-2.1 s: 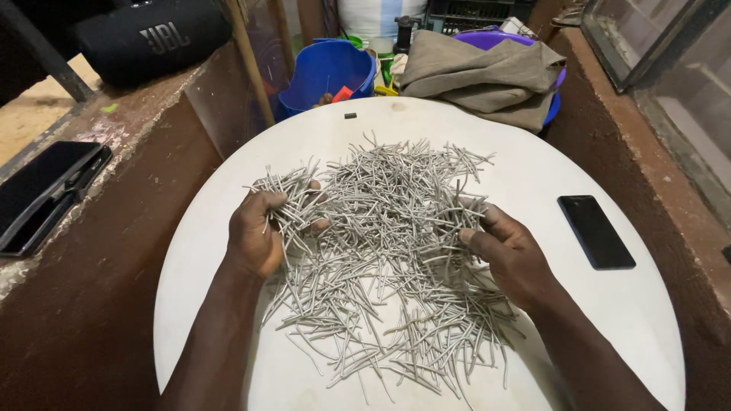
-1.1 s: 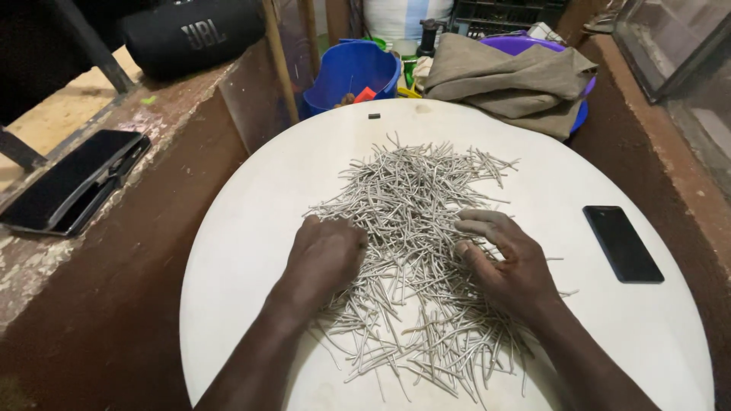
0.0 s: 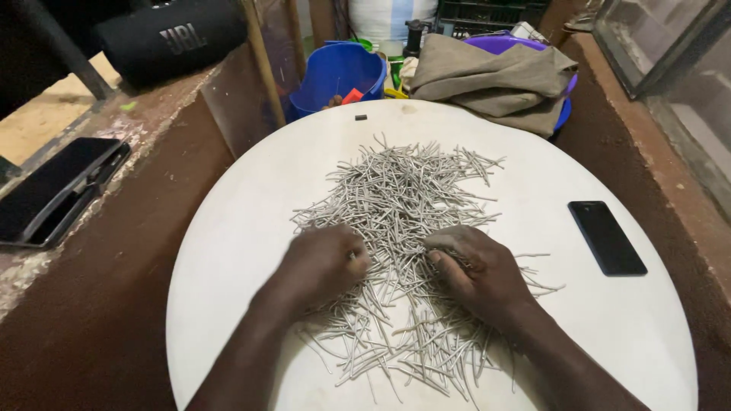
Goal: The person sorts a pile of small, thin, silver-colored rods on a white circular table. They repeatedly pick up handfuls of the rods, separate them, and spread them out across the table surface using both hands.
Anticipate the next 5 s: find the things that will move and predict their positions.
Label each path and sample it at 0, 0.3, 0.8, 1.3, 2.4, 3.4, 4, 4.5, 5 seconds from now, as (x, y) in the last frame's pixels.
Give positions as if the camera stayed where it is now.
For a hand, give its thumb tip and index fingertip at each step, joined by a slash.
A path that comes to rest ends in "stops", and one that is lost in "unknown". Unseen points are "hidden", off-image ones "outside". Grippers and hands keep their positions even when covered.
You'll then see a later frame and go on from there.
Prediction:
single thin silver rod: hidden hidden (404, 256) (422, 261) (430, 262) (421, 257) (419, 248) (426, 257) hidden
left hand: (367, 262)/(359, 267) (369, 273)/(358, 277) (387, 255)/(380, 263) (394, 268)/(402, 279) (411, 269)/(426, 260) (402, 270)/(420, 266) (413, 255)/(410, 261) (416, 260)/(413, 262) (329, 208)/(305, 187)
right hand: (431, 252)/(425, 241) (433, 251)/(426, 243) (419, 263)/(422, 265) (435, 268)/(452, 284) (442, 276)/(425, 261) (425, 269)/(413, 267) (423, 262)/(418, 241) (439, 262)/(419, 268) (492, 220)/(498, 206)

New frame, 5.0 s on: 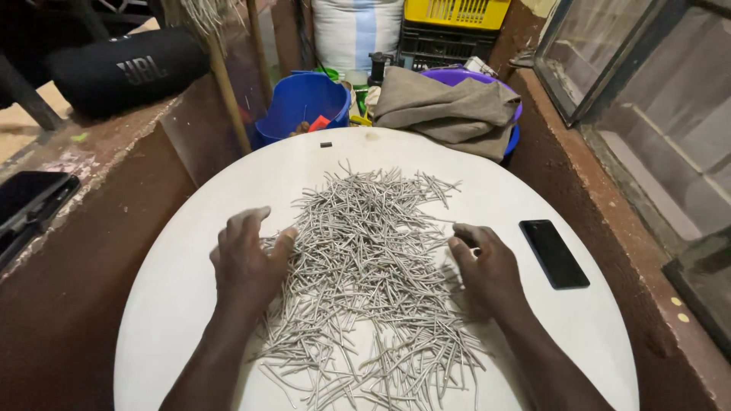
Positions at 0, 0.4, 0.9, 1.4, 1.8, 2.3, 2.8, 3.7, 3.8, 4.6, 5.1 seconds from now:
pile of thin silver rods: (368, 274) (374, 268) (356, 270) (346, 273) (354, 276) (380, 270) (370, 253) stops
single thin silver rod: hidden hidden hidden hidden hidden hidden hidden hidden (414, 243) (389, 265) (382, 263)
left hand: (294, 234)/(269, 214) (332, 267)/(299, 234) (338, 255)/(312, 234) (336, 247)/(324, 228) (316, 239)/(306, 224) (334, 250)/(322, 231) (348, 262)/(346, 243) (342, 261)/(345, 246) (341, 261)/(345, 246) (362, 281)/(383, 249) (363, 278)/(366, 264)
right hand: (451, 240)/(456, 226) (437, 205)/(447, 194) (398, 236)/(389, 228) (385, 237)/(382, 218) (432, 241)/(425, 218) (449, 250)/(434, 219) (424, 239)/(420, 227) (425, 256)/(440, 267) (425, 242)/(423, 248) (397, 270)/(383, 262) (398, 266)/(396, 260)

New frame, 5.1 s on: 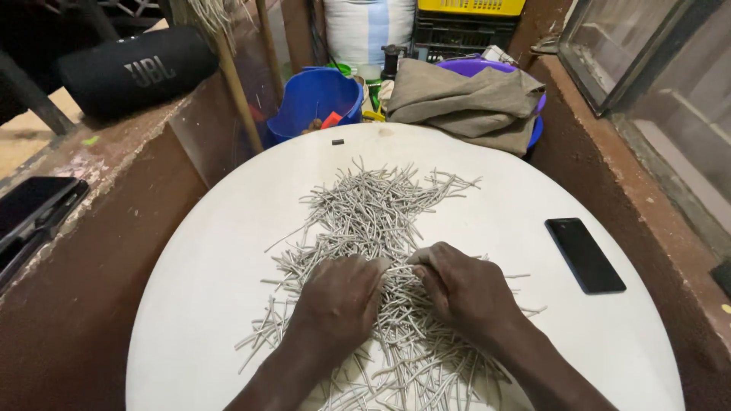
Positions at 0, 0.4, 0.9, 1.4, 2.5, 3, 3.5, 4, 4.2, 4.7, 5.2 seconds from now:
pile of thin silver rods: (383, 263) (383, 263) (383, 263) (383, 263) (383, 263) (383, 263) (383, 263) (383, 263) (383, 263) (383, 286) (380, 282)
single thin silver rod: (400, 267) (390, 271) (385, 278) (382, 268) (392, 300) (378, 274) (389, 371) (397, 319) (398, 276) hidden hidden
left hand: (380, 284)/(383, 268) (374, 281)/(374, 271) (369, 286)/(386, 264) (378, 275)/(376, 268) (377, 317)/(375, 317) (374, 286)/(374, 271) (375, 365)/(374, 378) (380, 327)/(379, 332) (381, 287)/(386, 284) (349, 347)/(339, 246) (373, 305)/(352, 237)
right hand: (417, 270)/(414, 264) (401, 277)/(404, 268) (386, 294)/(384, 289) (392, 281)/(387, 272) (409, 315)/(396, 317) (379, 296)/(372, 278) (409, 383)/(387, 393) (414, 327)/(407, 339) (422, 281)/(404, 270) (426, 353)/(435, 261) (400, 316)/(410, 266)

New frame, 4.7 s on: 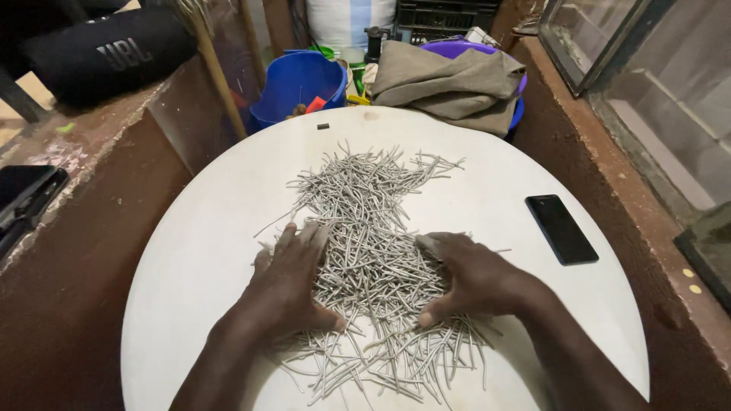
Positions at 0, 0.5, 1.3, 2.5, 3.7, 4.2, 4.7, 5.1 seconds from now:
pile of thin silver rods: (371, 265) (367, 265) (376, 252) (359, 258) (358, 262) (359, 260) (349, 263) (356, 263)
left hand: (340, 326)/(327, 230) (362, 286)/(339, 221) (322, 229)/(312, 218) (292, 220)/(293, 209) (291, 226)/(292, 214) (294, 227)/(294, 219) (290, 225)/(291, 217) (294, 234)/(283, 217)
right hand: (414, 327)/(421, 241) (388, 295)/(396, 247) (431, 217)/(441, 218) (422, 268)/(421, 264) (411, 268)/(402, 256) (378, 277)/(375, 250) (403, 238)/(418, 211) (389, 241)/(416, 223)

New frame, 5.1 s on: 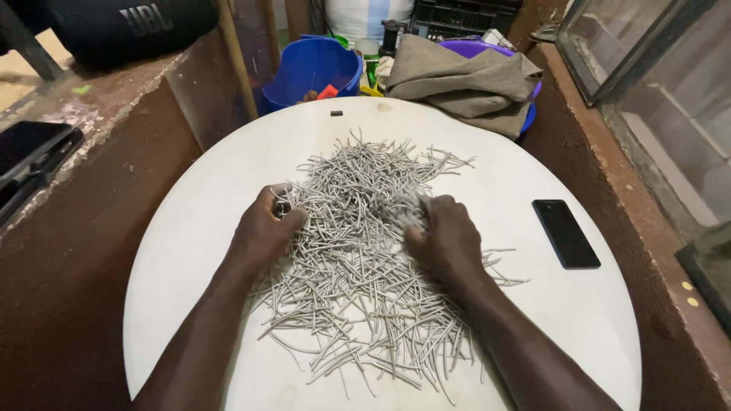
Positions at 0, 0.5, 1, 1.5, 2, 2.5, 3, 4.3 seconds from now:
pile of thin silver rods: (371, 245) (378, 250) (379, 251) (366, 251) (367, 248) (384, 243) (389, 244) (374, 250)
left hand: (304, 216)/(293, 199) (303, 214)/(289, 165) (337, 229)/(334, 199) (295, 212)/(302, 172) (317, 227)/(304, 173) (328, 209)/(328, 189) (371, 258)/(364, 250) (311, 260)/(315, 241)
right hand: (397, 231)/(424, 216) (466, 214)/(462, 189) (430, 251)/(425, 220) (364, 224)/(344, 206) (398, 195)/(397, 184) (441, 206)/(440, 192) (479, 211)/(466, 199) (423, 244)/(415, 229)

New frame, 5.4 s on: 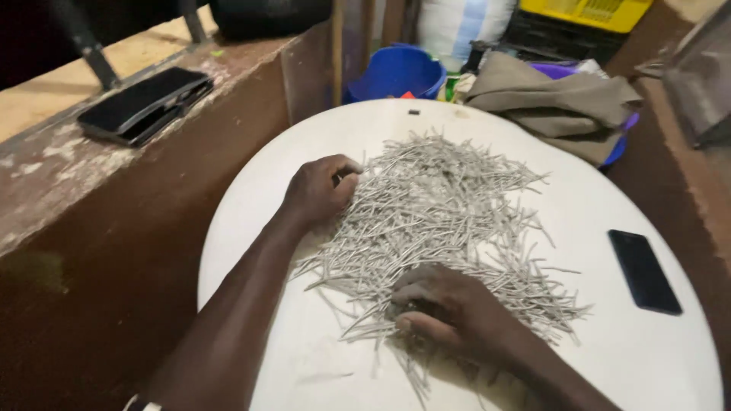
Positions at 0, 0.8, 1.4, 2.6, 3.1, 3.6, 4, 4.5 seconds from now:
pile of thin silver rods: (428, 234) (433, 244) (424, 241) (439, 235) (437, 235) (435, 240) (439, 237) (448, 246)
left hand: (352, 179)/(359, 173) (362, 198)/(388, 190) (337, 172)/(359, 168) (354, 177)/(372, 153) (374, 204)/(375, 178) (379, 213)/(374, 178) (445, 193)/(449, 164) (425, 180)/(423, 170)
right hand: (401, 317)/(394, 309) (503, 244)/(497, 235) (488, 251)/(477, 240) (478, 254)/(477, 218) (440, 308)/(434, 255) (450, 303)/(449, 265) (492, 235)/(484, 234) (542, 212)/(533, 216)

